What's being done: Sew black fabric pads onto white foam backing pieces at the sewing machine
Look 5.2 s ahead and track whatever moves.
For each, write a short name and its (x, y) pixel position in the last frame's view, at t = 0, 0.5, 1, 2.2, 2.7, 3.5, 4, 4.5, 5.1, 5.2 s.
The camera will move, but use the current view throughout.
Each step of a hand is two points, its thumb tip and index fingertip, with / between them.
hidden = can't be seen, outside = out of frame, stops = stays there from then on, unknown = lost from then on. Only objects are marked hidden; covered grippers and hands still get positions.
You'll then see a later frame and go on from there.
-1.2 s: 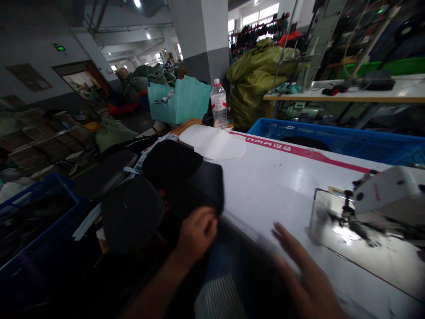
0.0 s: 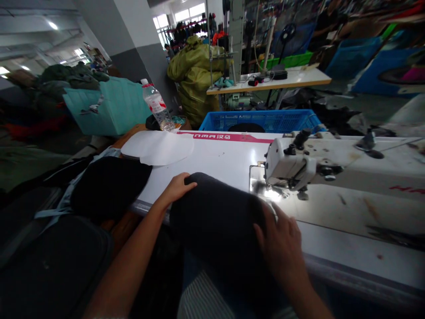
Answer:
black oval fabric pad: (219, 226) (228, 245) (237, 244) (235, 233) (240, 222) (239, 220) (242, 221) (242, 219) (242, 214) (242, 213)
left hand: (196, 185)/(191, 184) (216, 235)/(211, 230) (223, 229)/(216, 234) (220, 201)/(214, 208) unknown
right hand: (260, 224)/(266, 205) (255, 252)/(251, 244) (260, 251)/(260, 252) (269, 251)/(267, 239) (271, 235)/(264, 219) (275, 260)/(267, 238) (301, 274)/(293, 257) (293, 278)/(288, 259) (281, 277)/(270, 261) (280, 277)/(269, 260)

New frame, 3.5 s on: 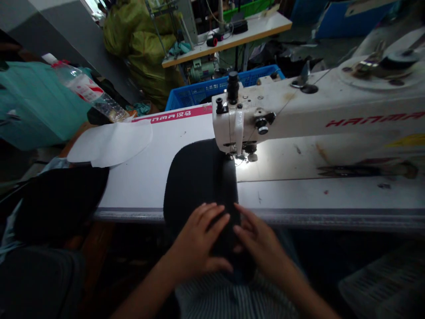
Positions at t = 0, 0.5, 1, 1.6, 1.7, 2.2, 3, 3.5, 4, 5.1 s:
black oval fabric pad: (201, 197) (203, 197) (202, 196) (203, 190) (203, 189) (204, 187) (201, 153) (201, 145) (198, 141) (189, 170)
left hand: (231, 247)/(228, 212) (213, 243)/(224, 245) (215, 240)/(223, 236) (223, 212)/(230, 196) (226, 211)/(234, 195) (233, 209)/(238, 192) (226, 173)/(232, 167) (218, 178)/(224, 169) (216, 174)/(224, 172) (220, 176)/(228, 166)
right hand: (235, 224)/(232, 204) (257, 229)/(255, 214) (252, 234)/(250, 218) (242, 236)/(232, 226) (241, 236)/(231, 225) (241, 237)/(232, 224) (233, 180)/(226, 176) (233, 169)/(227, 167) (240, 172)/(231, 165) (240, 171)/(232, 163)

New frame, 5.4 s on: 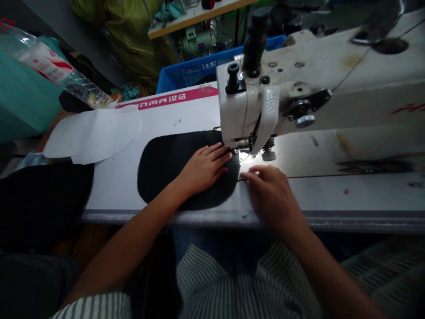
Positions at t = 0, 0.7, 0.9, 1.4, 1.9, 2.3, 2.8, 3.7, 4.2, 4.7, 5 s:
black oval fabric pad: (188, 170) (187, 171) (188, 171) (189, 169) (186, 160) (185, 165) (194, 186) (196, 182) stops
left hand: (225, 169)/(230, 158) (213, 200)/(224, 191) (216, 199)/(226, 193) (215, 200)/(226, 192) (224, 174)/(231, 165) (232, 165)/(233, 156) (226, 178)/(233, 161) (227, 168)/(234, 155) (222, 175)/(234, 166) stops
right hand: (249, 184)/(240, 176) (228, 210)/(221, 201) (228, 213)/(221, 202) (238, 201)/(232, 189) (244, 169)/(237, 161) (243, 174)/(236, 169) (238, 181)/(236, 176) (240, 178)/(237, 174) (236, 185)/(233, 178) (237, 182)/(234, 176) (240, 184)/(236, 178)

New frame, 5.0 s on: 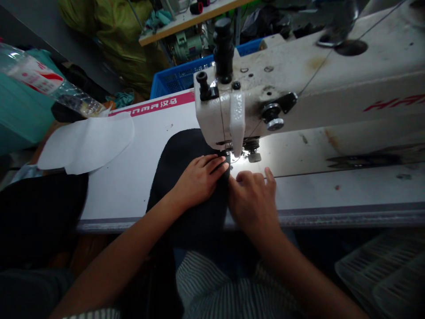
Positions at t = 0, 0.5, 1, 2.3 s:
black oval fabric pad: (189, 188) (193, 181) (193, 184) (196, 180)
left hand: (216, 177)/(228, 166) (222, 197)/(226, 176) (196, 219)/(217, 205) (226, 189)/(240, 177)
right hand: (233, 186)/(229, 180) (234, 192)/(230, 188) (225, 233)/(218, 221) (238, 225)/(228, 210)

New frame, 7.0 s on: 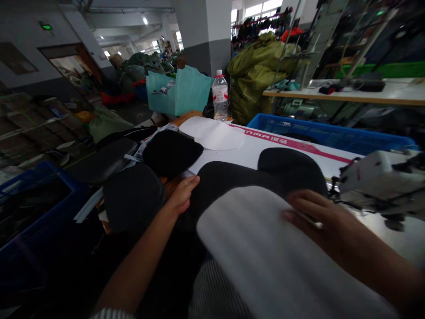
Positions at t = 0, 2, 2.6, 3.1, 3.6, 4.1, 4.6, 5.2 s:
black oval fabric pad: (292, 173) (326, 178) (331, 183) (329, 199) (323, 190) (323, 189) (319, 191) (326, 189)
white foam backing piece: (282, 261) outside (375, 307) (318, 256) (316, 236) (290, 224) (284, 227) hidden
dark oval fabric panel: (236, 184) outside hidden hidden hidden hidden hidden hidden
left hand: (203, 178)/(204, 182) (285, 198)/(288, 197) (292, 205)/(290, 203) (284, 203)/(277, 195) (281, 193)/(265, 202) (282, 198)/(265, 205) (274, 200)/(259, 209) (316, 213)/(321, 217)
right hand: (279, 210)/(281, 212) outside outside (357, 287)/(333, 273) (355, 266)/(329, 259) (310, 210)/(301, 207) (316, 218)/(309, 221) (322, 234)/(316, 228)

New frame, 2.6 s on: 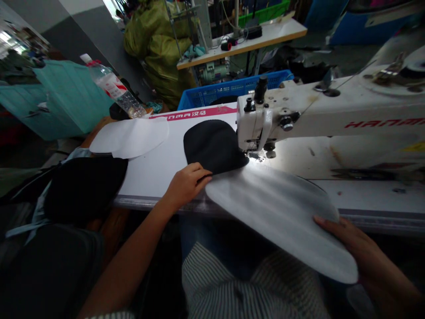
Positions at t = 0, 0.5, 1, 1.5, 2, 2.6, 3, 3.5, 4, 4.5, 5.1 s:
black oval fabric pad: (214, 148) (214, 165) (210, 158) (207, 158) (210, 159) (219, 152) (227, 146) (227, 146) (215, 149) (218, 156) (219, 158)
white foam backing piece: (282, 217) (245, 205) (235, 193) (214, 196) (214, 200) hidden hidden hidden hidden hidden hidden
left hand: (211, 178)/(212, 175) (201, 181)/(199, 174) (197, 173)/(194, 186) (199, 177)/(194, 189) (199, 181)/(193, 194) (234, 170)/(240, 170) (236, 178)/(244, 172) (233, 178)/(240, 170) (241, 170)/(244, 162) (237, 177)/(240, 162) (239, 177)/(246, 165)
right hand: (312, 214)/(312, 220) (266, 215)/(259, 209) (261, 201)/(252, 202) (220, 176)/(220, 173) (232, 177)/(230, 181) (244, 184)/(240, 181) (245, 185)/(241, 183) (247, 182)/(243, 179) (253, 169)/(247, 162) (248, 178)/(246, 179) (248, 185)/(245, 176)

